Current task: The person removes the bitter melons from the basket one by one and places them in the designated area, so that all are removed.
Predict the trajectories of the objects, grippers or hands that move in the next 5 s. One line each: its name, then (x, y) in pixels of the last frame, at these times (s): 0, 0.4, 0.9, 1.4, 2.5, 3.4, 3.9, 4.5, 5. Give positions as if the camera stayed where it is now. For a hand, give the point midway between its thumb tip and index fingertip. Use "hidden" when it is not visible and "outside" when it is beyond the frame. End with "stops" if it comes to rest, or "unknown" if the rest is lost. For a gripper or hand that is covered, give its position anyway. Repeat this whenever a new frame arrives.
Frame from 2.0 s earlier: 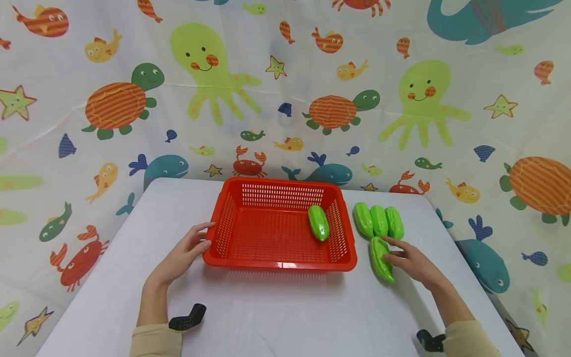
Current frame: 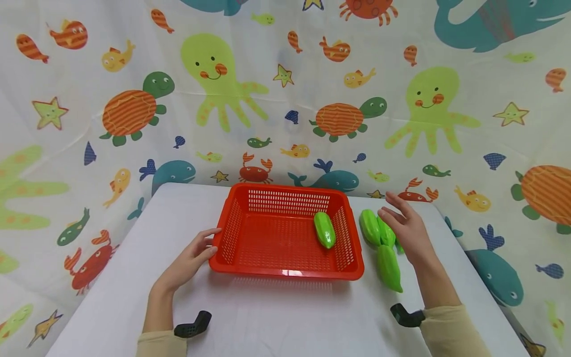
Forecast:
right hand: (381, 200) (377, 202) (368, 203) (360, 200) (334, 184) (320, 177) (311, 179) (312, 187) (311, 199)

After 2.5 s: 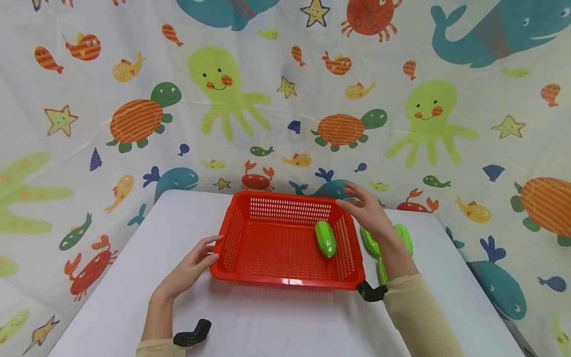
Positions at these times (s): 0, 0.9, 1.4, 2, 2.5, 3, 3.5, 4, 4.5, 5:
right hand: (335, 192) (322, 185) (313, 186) (313, 195) (312, 206) (311, 215) (310, 220) (309, 227) (307, 234) (304, 236)

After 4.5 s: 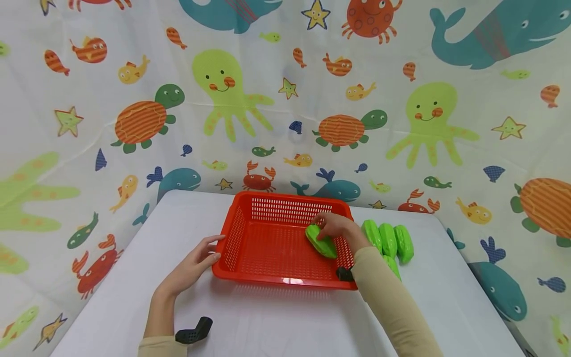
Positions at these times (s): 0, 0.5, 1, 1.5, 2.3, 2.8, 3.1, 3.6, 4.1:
green toy bitter melon: (321, 241) (318, 241) (317, 239) (316, 237) (316, 231) (319, 218) (320, 209) (332, 211) (361, 224)
right hand: (309, 232) (306, 235) (302, 237) (302, 235) (301, 226) (305, 212) (307, 201) (319, 201) (349, 216)

